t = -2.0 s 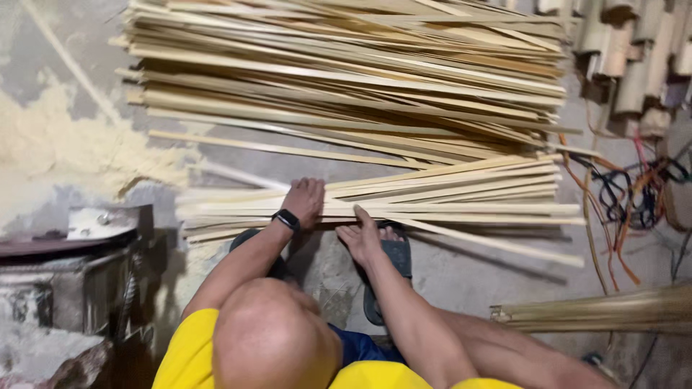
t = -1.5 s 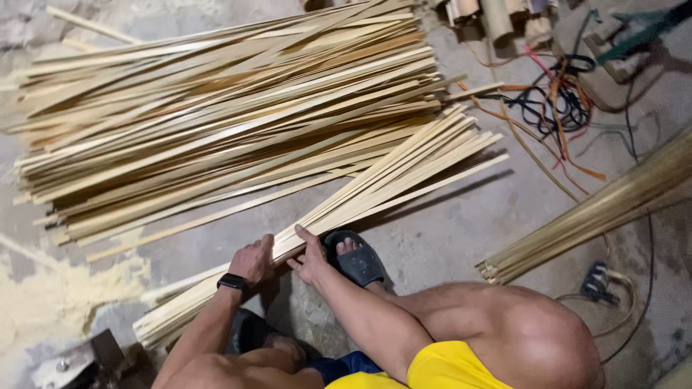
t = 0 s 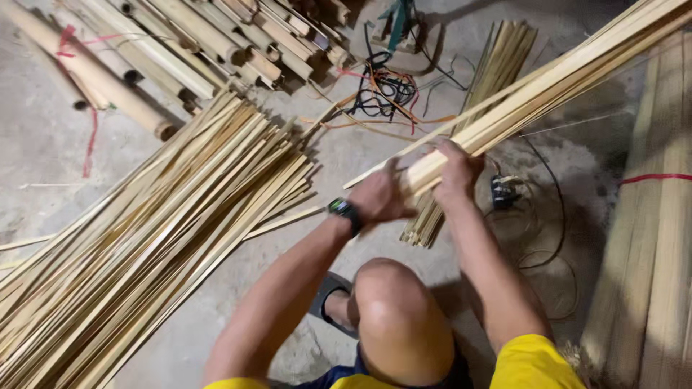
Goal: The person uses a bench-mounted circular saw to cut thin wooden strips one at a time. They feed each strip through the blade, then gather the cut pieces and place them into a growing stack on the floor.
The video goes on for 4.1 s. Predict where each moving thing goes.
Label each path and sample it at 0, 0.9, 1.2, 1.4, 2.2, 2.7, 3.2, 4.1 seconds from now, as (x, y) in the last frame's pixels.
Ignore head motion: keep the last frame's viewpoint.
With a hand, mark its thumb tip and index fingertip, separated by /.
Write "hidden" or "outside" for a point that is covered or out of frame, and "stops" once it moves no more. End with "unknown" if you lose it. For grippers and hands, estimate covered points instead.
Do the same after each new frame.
bundle of thin bamboo strips: (541, 95) (476, 120) (476, 120) (476, 120) hidden hidden hidden hidden
single thin bamboo strip: (487, 105) (412, 130) (409, 132) (393, 136) (125, 238) hidden hidden hidden
left hand: (414, 215)/(399, 161) (190, 339)/(177, 322) (186, 327)/(173, 310) (188, 327)/(176, 309) outside/(15, 387) (94, 366)/(113, 362) (110, 321)/(119, 319) (111, 309)/(121, 308)
right hand: (442, 144)/(463, 133) (427, 145)/(464, 143) (383, 126)/(380, 135) (362, 132)/(357, 140) (127, 300)/(102, 268) (164, 300)/(135, 285) (161, 278)/(136, 272) (158, 280)/(133, 273)

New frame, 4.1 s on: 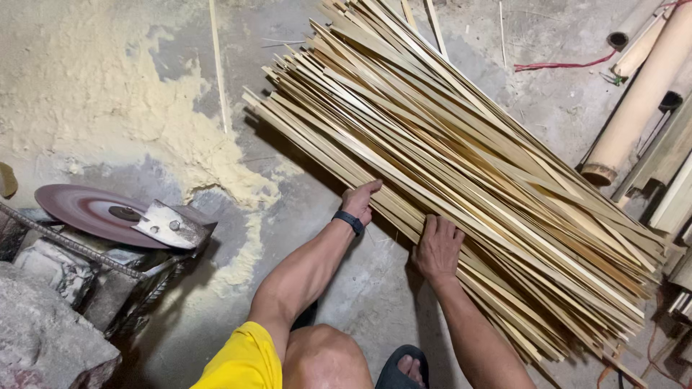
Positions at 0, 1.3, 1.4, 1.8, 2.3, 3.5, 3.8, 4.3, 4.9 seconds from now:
bundle of flat bamboo strips: (389, 211) (389, 223) (389, 224) (395, 218) (392, 232) outside outside outside outside
left hand: (381, 180)/(379, 182) (370, 184)/(367, 190) (370, 189)/(368, 192) (377, 180)/(377, 180) (366, 199)/(370, 194) outside/(486, 336) (396, 318)/(350, 242) (401, 224)/(372, 225) (401, 201)/(373, 213)
right hand: (422, 244)/(431, 217) (435, 238)/(431, 217) (437, 235)/(431, 215) (431, 224)/(444, 210) (424, 250)/(423, 247) (432, 383)/(441, 309) outside outside outside

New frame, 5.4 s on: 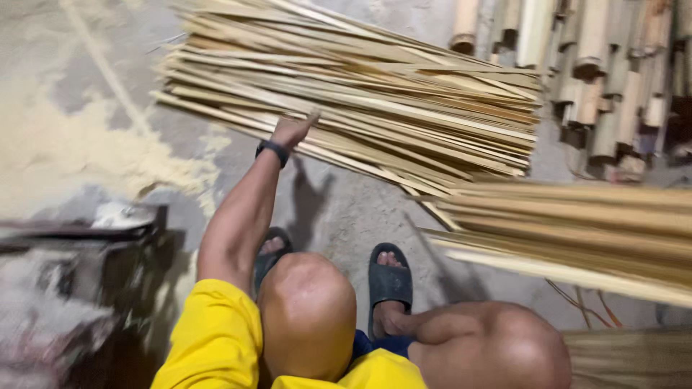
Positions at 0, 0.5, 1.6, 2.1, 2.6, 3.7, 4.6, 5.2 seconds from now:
bundle of flat bamboo strips: (584, 232) (270, 160) (296, 138) (317, 255) (279, 280) (255, 265) (251, 266) (242, 261)
single thin bamboo strip: hidden hidden hidden hidden hidden (227, 240) (241, 204) (241, 204)
left hand: (326, 109)/(315, 103) (311, 189)/(275, 126) (103, 233)/(61, 92) (189, 229)/(191, 206) (190, 248)/(197, 236) (175, 246)/(189, 236) (171, 247)/(182, 241) (164, 244)/(174, 237)
right hand: (445, 227)/(461, 205) (202, 189)/(216, 142) (293, 160)/(292, 156) (381, 282)/(376, 256) (235, 256)/(236, 242) (167, 240)/(141, 227) (176, 229)/(163, 225) (174, 228)/(157, 219)

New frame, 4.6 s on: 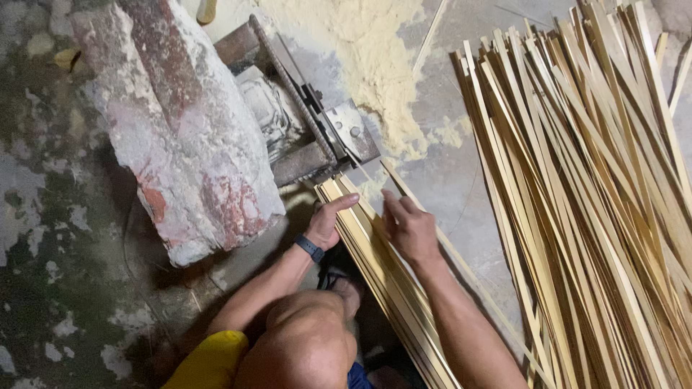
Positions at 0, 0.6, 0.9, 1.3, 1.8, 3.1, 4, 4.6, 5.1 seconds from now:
right hand: (386, 206)/(381, 192) (391, 211)/(390, 191) (392, 217)/(390, 206) (371, 202)/(367, 173) (390, 223)/(389, 209) (389, 231)/(387, 214) (380, 228)/(385, 212) (364, 193)/(362, 169) (383, 219)/(383, 206)

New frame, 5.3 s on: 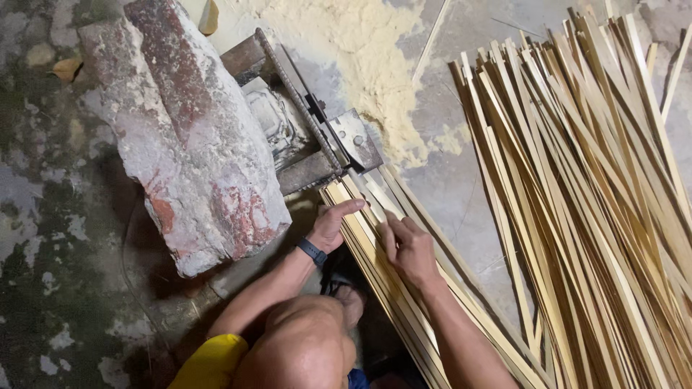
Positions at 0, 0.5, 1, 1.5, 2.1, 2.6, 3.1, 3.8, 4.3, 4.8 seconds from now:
right hand: (388, 225)/(387, 210) (370, 197)/(369, 188) (385, 221)/(388, 209) (374, 213)/(375, 187) (377, 210)/(374, 187) (392, 234)/(393, 218) (370, 205)/(371, 182) (393, 229)/(392, 222) (367, 208)/(370, 182) (389, 233)/(388, 224)

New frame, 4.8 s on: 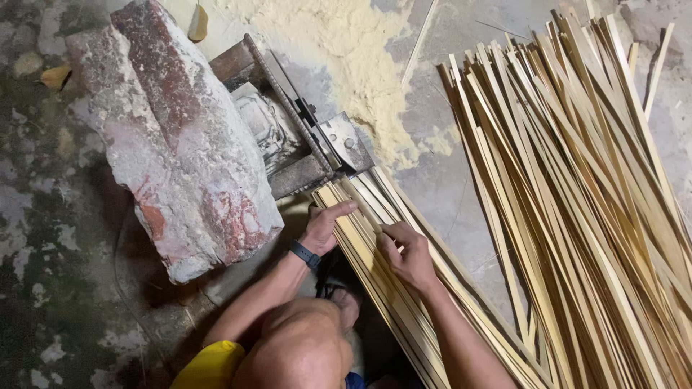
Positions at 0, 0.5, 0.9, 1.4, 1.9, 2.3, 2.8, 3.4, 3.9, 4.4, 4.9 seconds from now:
right hand: (381, 236)/(380, 227) (381, 236)/(382, 227) (393, 227)/(387, 214) (359, 197)/(363, 194) (394, 225)/(393, 209) (375, 212)/(369, 188) (386, 235)/(391, 217) (387, 226)/(402, 206) (364, 203)/(362, 186) (397, 222)/(392, 210) (462, 208)/(450, 204)

